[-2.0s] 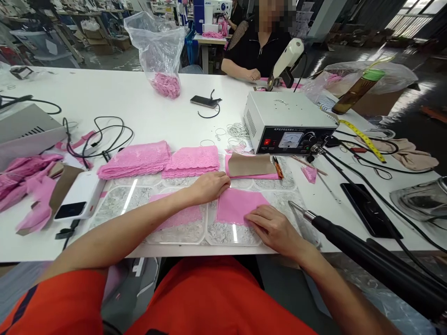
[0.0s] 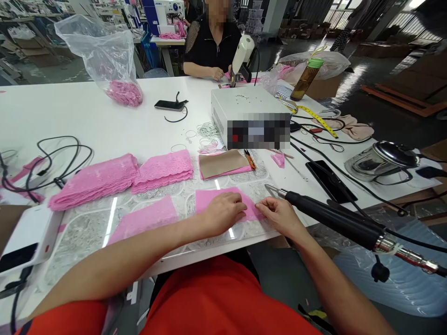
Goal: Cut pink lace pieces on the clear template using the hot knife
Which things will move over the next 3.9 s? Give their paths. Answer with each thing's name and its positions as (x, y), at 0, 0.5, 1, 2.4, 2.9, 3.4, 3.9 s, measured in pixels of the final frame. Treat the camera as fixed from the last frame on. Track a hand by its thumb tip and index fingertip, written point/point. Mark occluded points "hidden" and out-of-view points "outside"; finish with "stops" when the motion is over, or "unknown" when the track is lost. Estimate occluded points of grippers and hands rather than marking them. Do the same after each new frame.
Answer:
sheer pink lace piece: (227, 205) (224, 204) (223, 203) (223, 204) (231, 208) (183, 204) (116, 242)
left hand: (244, 214)/(243, 213) (256, 212)/(255, 214) (256, 213)/(254, 214) (245, 205)/(244, 215) (227, 194)/(228, 201) (172, 190)/(170, 199) (93, 242)/(91, 255)
right hand: (254, 203)/(263, 214) (254, 201)/(264, 214) (254, 200)/(261, 214) (259, 209)/(258, 212) (262, 212)/(261, 210) (242, 212)/(240, 206) (243, 213)/(243, 206)

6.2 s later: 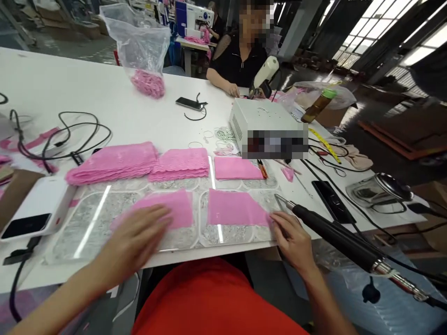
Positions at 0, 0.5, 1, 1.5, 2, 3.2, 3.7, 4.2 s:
black hot knife with metal tip: (334, 236) (334, 236) (334, 236) (334, 236) (341, 234) (372, 238) (360, 236) (313, 223)
left hand: (145, 258)/(159, 243) (235, 218)/(247, 211) (233, 217)/(248, 214) (238, 219)/(253, 217) (238, 220)/(252, 216) (240, 219)/(252, 216) (235, 216)/(248, 214) (207, 221)/(220, 216)
right hand: (275, 223)/(269, 215) (277, 230)/(271, 220) (277, 231)/(273, 222) (291, 231)/(294, 220) (314, 226)/(336, 211) (348, 229)/(336, 222) (352, 233)/(339, 224) (320, 224)/(308, 216)

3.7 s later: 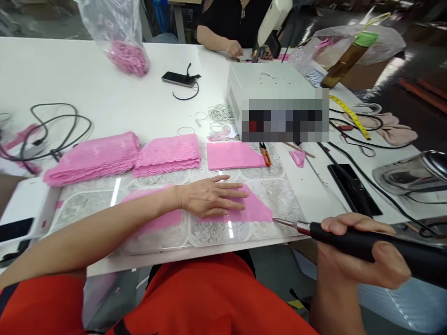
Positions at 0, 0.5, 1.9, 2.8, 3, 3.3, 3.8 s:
black hot knife with metal tip: (388, 251) (322, 231) (269, 229) (244, 229) (244, 228) (243, 227) (236, 227)
left hand: (227, 214)/(243, 211) (195, 221)/(212, 213) (189, 233)/(207, 215) (164, 243)/(177, 218) (166, 245)/(177, 215) (168, 248)/(175, 215) (170, 250)/(176, 216)
right hand: (376, 245)/(357, 231) (329, 235)/(315, 222) (241, 230)/(234, 219) (218, 229)/(212, 215) (218, 227)/(212, 213) (218, 227)/(212, 213) (214, 226)/(206, 213)

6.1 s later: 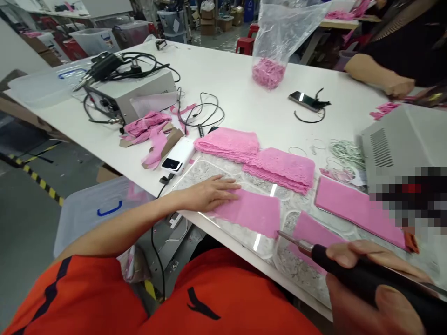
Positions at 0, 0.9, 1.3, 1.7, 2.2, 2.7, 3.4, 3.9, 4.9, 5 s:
black hot knife with metal tip: hidden hidden (289, 243) (256, 233) (256, 231) (292, 225) (297, 197) (293, 197) (286, 200) (286, 201)
left hand: (227, 203)/(239, 202) (212, 207)/(221, 207) (212, 206)/(225, 204) (216, 207)/(224, 202) (215, 207)/(224, 202) (215, 204)/(223, 200) (220, 212)/(229, 207) (219, 210)/(229, 207) (200, 218)/(213, 216) (199, 218)/(213, 217)

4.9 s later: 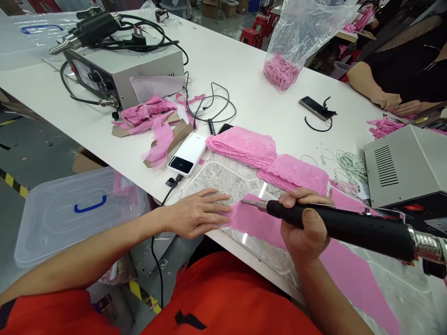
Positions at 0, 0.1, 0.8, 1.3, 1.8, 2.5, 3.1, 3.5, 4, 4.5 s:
black hot knife with metal tip: (344, 225) (345, 227) (336, 237) (321, 235) (430, 241) (374, 223) (422, 241) (413, 235) outside outside
left hand: (216, 228)/(230, 226) (215, 229)/(229, 227) (205, 229)/(221, 228) (204, 228)/(223, 228) (232, 214)/(246, 209) (237, 216)/(249, 206) (236, 217)/(249, 206) (236, 217)/(250, 207) stops
right hand: (304, 210)/(303, 205) (306, 212)/(303, 205) (298, 221)/(295, 212) (279, 219)/(278, 213) (385, 215)/(386, 208) (339, 203)/(344, 199) (378, 216)/(380, 214) (367, 211)/(371, 211) (399, 222)/(403, 220) (406, 227)/(410, 223)

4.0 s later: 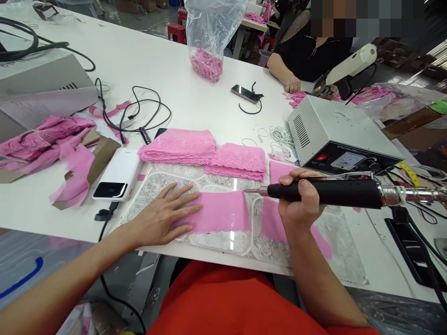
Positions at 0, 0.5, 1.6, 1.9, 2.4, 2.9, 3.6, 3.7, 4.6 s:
black hot knife with metal tip: (327, 193) (331, 194) (339, 204) (358, 211) (352, 212) (380, 210) (367, 205) (367, 206) (372, 213)
left hand: (190, 225)/(203, 207) (189, 224)/(203, 206) (248, 260)/(252, 238) (248, 261)/(253, 238) (248, 260)/(254, 238) (270, 248)/(273, 229) (268, 248)/(273, 228) (269, 248)/(272, 227) (267, 261)/(270, 241)
right hand: (299, 182)/(301, 179) (303, 185)/(305, 180) (309, 196)/(310, 193) (323, 206)/(321, 200) (316, 206)/(316, 203) (351, 197)/(351, 192) (338, 193)/(338, 189) (335, 192)/(337, 191) (339, 203)/(340, 199)

